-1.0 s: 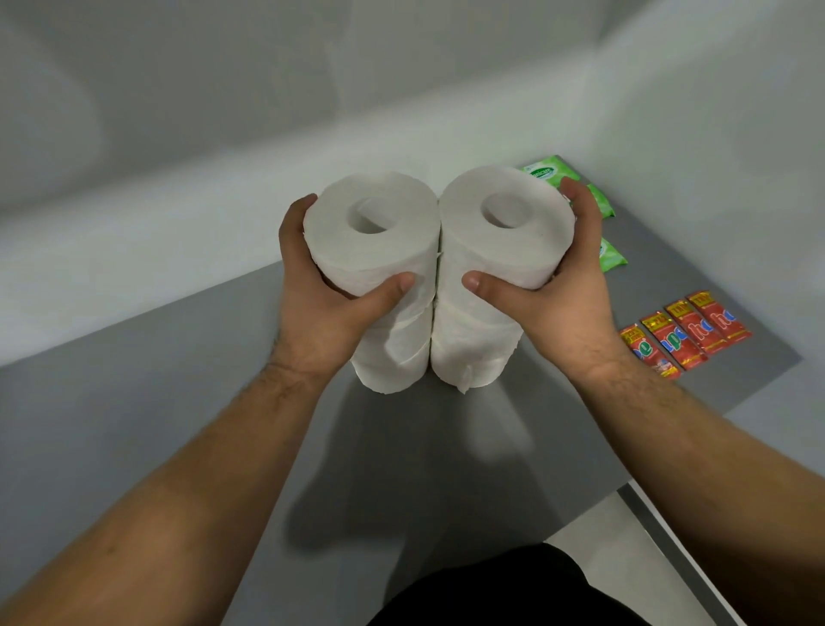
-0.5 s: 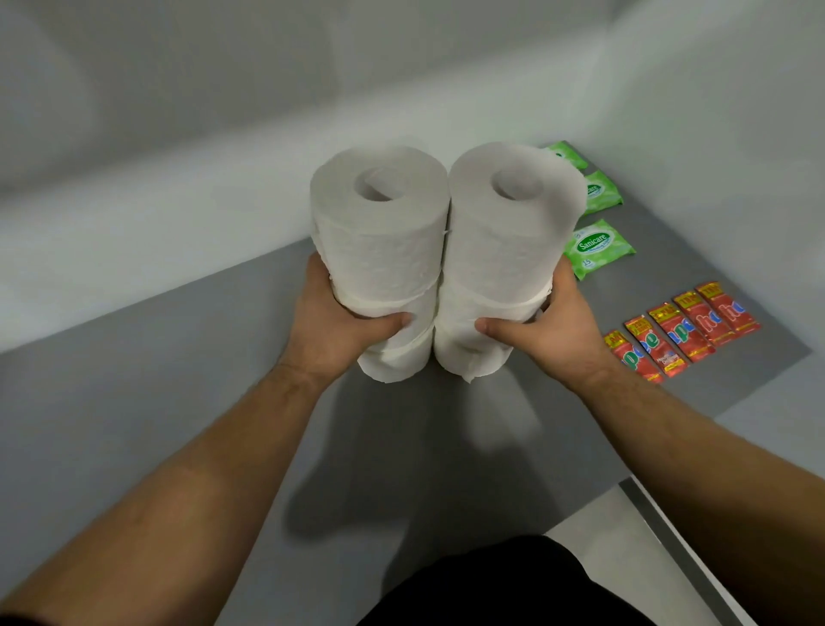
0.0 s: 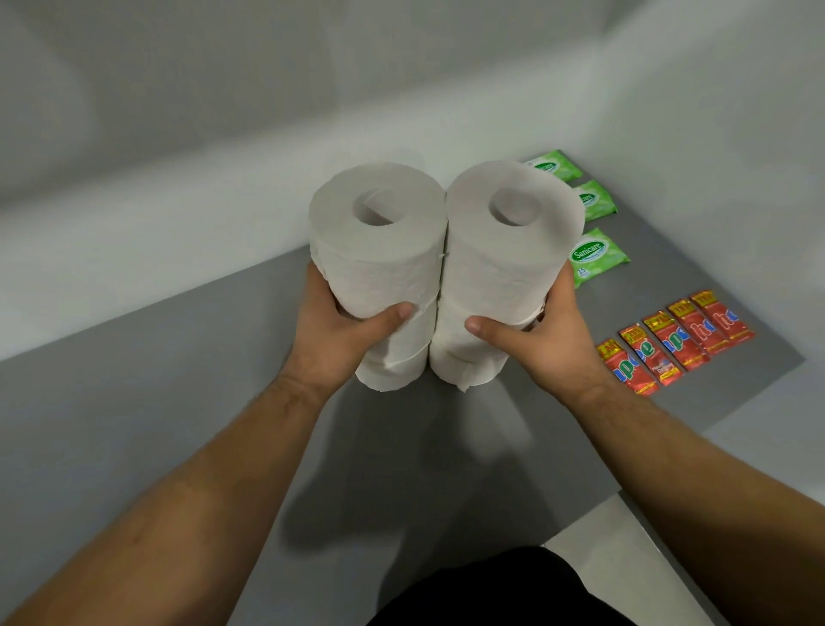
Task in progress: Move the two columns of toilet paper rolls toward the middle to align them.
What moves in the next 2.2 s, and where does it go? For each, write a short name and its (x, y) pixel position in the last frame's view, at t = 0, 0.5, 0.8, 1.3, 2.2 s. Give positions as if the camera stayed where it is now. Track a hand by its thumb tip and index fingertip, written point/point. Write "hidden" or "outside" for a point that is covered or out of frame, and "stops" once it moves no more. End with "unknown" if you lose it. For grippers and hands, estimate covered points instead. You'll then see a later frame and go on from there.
stack of white toilet paper rolls: (383, 278) (376, 280) (365, 281) (329, 231) (287, 179)
stack of white toilet paper rolls: (498, 275) (493, 277) (484, 274) (434, 208) (377, 154)
left hand: (411, 304)/(359, 240) (417, 350)/(358, 276) (415, 358)/(352, 286) (388, 304)/(317, 256) (346, 248)/(278, 209)
right hand: (471, 321)/(536, 237) (455, 352)/(513, 267) (451, 358)/(507, 281) (427, 306)/(456, 240) (380, 240)/(406, 181)

